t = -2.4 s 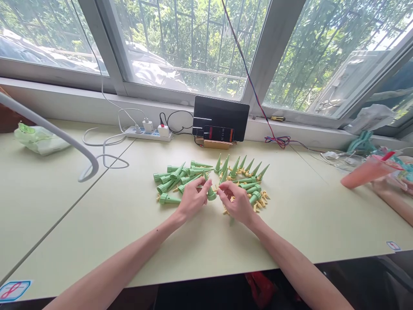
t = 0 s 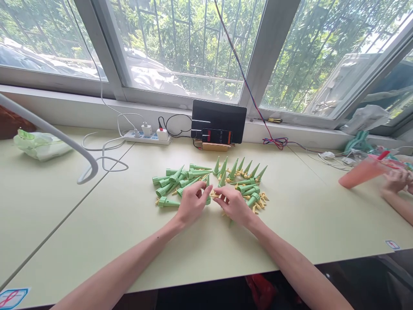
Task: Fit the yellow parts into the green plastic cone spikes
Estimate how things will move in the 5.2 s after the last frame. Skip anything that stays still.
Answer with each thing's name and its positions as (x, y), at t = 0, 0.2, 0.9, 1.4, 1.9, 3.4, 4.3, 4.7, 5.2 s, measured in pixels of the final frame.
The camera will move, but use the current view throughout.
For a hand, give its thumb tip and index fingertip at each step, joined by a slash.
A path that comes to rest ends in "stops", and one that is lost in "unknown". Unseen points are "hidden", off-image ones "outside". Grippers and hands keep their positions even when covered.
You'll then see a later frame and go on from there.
green plastic cone spike: (208, 191) (210, 192) (214, 189) (214, 189) (214, 195) (210, 190) (214, 190) (217, 188) (220, 186)
small yellow plastic valve: (214, 195) (215, 196) (217, 193) (218, 190) (219, 191) (217, 188) (220, 187) (224, 187) (227, 184)
left hand: (212, 187)/(206, 196) (214, 189)/(208, 198) (214, 193)/(221, 189) (211, 182)/(208, 199) (216, 187)/(211, 200) (216, 186)/(213, 197) (219, 194)/(210, 198) (221, 196)/(215, 200) (215, 187)/(213, 191)
right hand: (215, 198)/(211, 194) (215, 198)/(213, 196) (219, 192)/(219, 201) (219, 190)/(218, 196) (220, 191)/(220, 198) (218, 192)/(215, 188) (223, 189)/(219, 188) (226, 187)/(224, 196) (228, 185)/(226, 193)

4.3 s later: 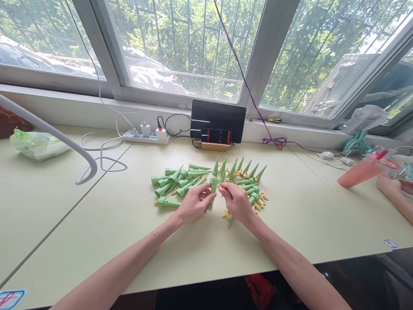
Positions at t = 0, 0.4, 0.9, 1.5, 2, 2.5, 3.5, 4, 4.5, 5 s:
green plastic cone spike: (213, 190) (217, 188) (219, 186) (216, 191) (217, 192) (217, 195) (213, 197) (216, 200) (216, 194) (219, 194)
left hand: (218, 194)/(210, 198) (220, 196)/(215, 200) (215, 187)/(213, 191) (213, 183)/(217, 210) (216, 184)/(219, 210) (217, 187)/(219, 205) (216, 190)/(217, 199) (219, 191)/(217, 202) (222, 196)/(214, 202) (222, 200)/(223, 198)
right hand: (222, 189)/(218, 188) (225, 187)/(224, 196) (228, 185)/(225, 193) (226, 188)/(224, 198) (227, 187)/(224, 196) (227, 187)/(222, 194) (221, 192)/(223, 202) (223, 191)/(226, 204) stops

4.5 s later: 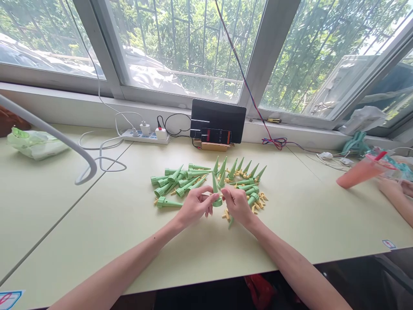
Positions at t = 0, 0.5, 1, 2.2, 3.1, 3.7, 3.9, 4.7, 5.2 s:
green plastic cone spike: (216, 194) (219, 194) (220, 197) (220, 202) (218, 198) (221, 198) (221, 199) stops
left hand: (222, 196)/(214, 202) (222, 200)/(223, 198) (218, 200)/(223, 197) (221, 190)/(217, 212) (220, 200)/(216, 208) (217, 202)/(217, 206) (215, 201)/(219, 204) (218, 188)/(215, 212) (219, 193)/(215, 210)

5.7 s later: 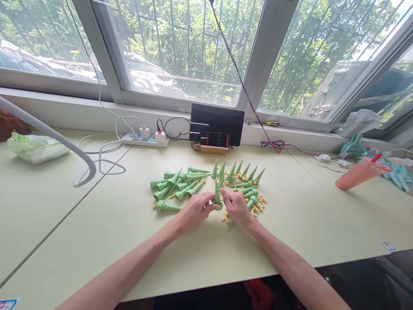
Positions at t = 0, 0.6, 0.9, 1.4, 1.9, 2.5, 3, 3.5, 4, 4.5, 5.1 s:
green plastic cone spike: (217, 197) (220, 194) (217, 199) (219, 202) (218, 203) (218, 200) (220, 199) (220, 205) (218, 201) (218, 201) (217, 197)
left hand: (219, 204)/(218, 207) (217, 196)/(216, 187) (217, 190)/(214, 215) (220, 195)/(217, 212) (221, 204)/(214, 209) (221, 205)/(219, 200) (219, 204)/(222, 196) (212, 203)/(223, 198) (211, 197)/(220, 191) (223, 200)/(216, 212) (221, 206)/(214, 211)

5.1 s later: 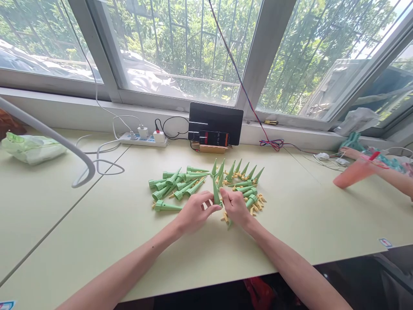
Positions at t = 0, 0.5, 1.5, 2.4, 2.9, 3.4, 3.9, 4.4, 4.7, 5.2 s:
left hand: (221, 205)/(213, 210) (214, 203)/(222, 195) (217, 197)/(212, 201) (220, 194)/(216, 213) (221, 200)/(214, 213) (220, 205)/(211, 210) (220, 205)/(214, 207) (220, 205)/(215, 205) (219, 205)/(218, 200) (216, 203)/(220, 197)

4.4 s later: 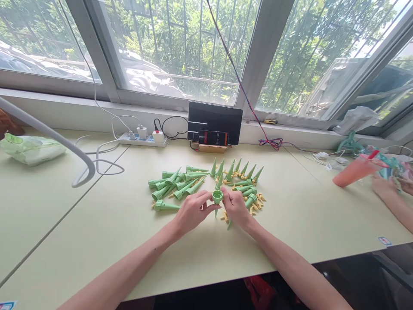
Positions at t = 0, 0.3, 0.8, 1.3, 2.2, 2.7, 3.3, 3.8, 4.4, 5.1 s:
left hand: (219, 205)/(215, 204) (218, 205)/(218, 200) (216, 203)/(220, 197) (210, 201)/(218, 199) (213, 191)/(210, 199) (222, 202)/(216, 208) (219, 206)/(219, 202) (216, 203)/(222, 197) (223, 202)/(218, 209) (221, 200)/(219, 211)

